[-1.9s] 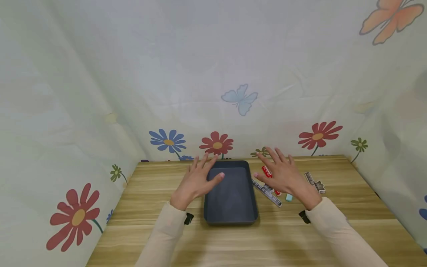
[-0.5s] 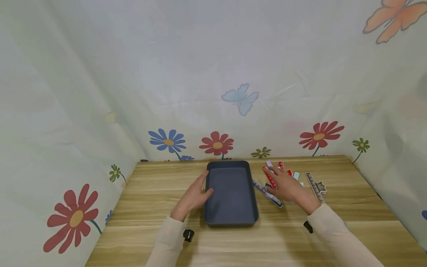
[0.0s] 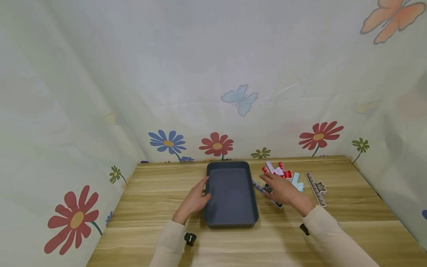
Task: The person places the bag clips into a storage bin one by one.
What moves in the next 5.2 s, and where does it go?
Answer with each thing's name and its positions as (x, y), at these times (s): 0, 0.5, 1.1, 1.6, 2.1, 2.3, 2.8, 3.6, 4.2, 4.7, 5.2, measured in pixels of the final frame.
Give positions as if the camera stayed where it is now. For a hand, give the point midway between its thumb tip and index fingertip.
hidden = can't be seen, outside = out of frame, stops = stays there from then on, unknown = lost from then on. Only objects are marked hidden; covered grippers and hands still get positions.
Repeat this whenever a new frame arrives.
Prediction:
black translucent bag clip: (266, 193) (266, 193) (266, 193) (265, 194) (264, 193) (263, 192) (263, 187) (259, 181) (247, 176) (238, 174) (227, 177)
right hand: (256, 183) (256, 186) (260, 186) (261, 186) (260, 188) (260, 188) (260, 184) (256, 179) (245, 173) (237, 171) (225, 174)

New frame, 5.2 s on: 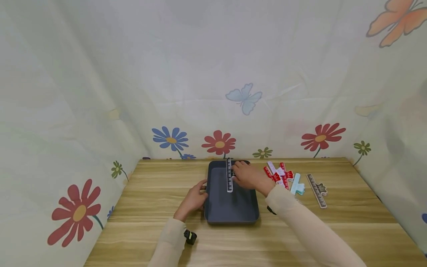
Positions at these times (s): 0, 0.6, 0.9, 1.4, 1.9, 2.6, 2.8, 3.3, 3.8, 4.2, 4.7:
black translucent bag clip: (230, 175) (221, 180) (218, 182) (214, 183) stops
right hand: (227, 172) (218, 176) (216, 178) (211, 179) (211, 179) (215, 178) (216, 177) (222, 173) (238, 170) (252, 170) (270, 172)

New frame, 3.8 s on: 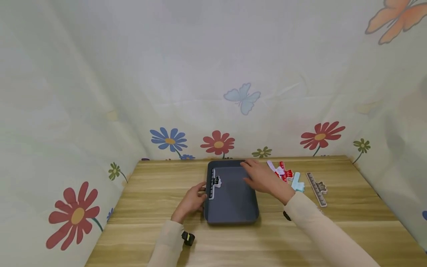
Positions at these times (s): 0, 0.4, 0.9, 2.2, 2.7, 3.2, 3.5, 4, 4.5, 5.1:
light blue bag clip: (296, 185) (296, 185) (296, 185) (296, 185) (293, 184) (294, 182) (294, 181) (289, 176) (278, 172) (265, 166)
right hand: (237, 170) (251, 170) (269, 172) (291, 184) (292, 185) (294, 182) (294, 181) (288, 175) (277, 170) (264, 164)

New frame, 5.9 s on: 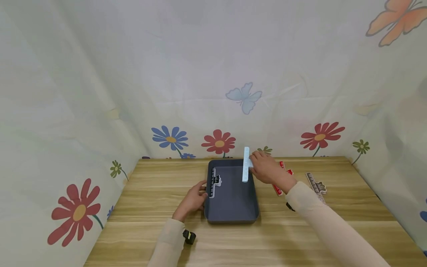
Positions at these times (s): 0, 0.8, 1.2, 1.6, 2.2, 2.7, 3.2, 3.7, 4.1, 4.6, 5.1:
light blue bag clip: (247, 164) (234, 174) (230, 179) (228, 180) stops
right hand: (245, 162) (233, 171) (229, 175) (226, 176) (223, 177) (223, 177) (226, 172) (239, 168) (258, 165) (282, 165) (299, 169)

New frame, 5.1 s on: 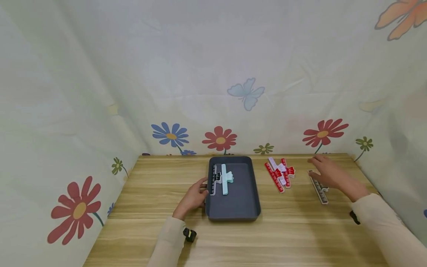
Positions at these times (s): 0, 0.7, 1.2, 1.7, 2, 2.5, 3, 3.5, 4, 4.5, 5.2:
brown translucent bag clip: (319, 188) (319, 188) (319, 188) (319, 187) (319, 187) (319, 185) (314, 180) (304, 175) (291, 171) (277, 167) (259, 162)
right hand: (301, 167) (315, 180) (314, 183) (313, 184) (313, 184) (315, 183) (309, 178) (299, 173) (286, 168) (274, 165) (256, 160)

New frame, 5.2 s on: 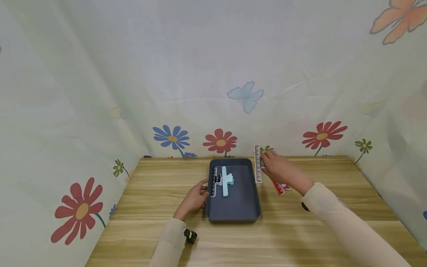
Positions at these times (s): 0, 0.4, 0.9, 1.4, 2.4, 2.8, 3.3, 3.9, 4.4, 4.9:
brown translucent bag clip: (259, 163) (250, 167) (241, 171) (239, 174) (235, 180) stops
right hand: (256, 162) (248, 164) (240, 168) unknown

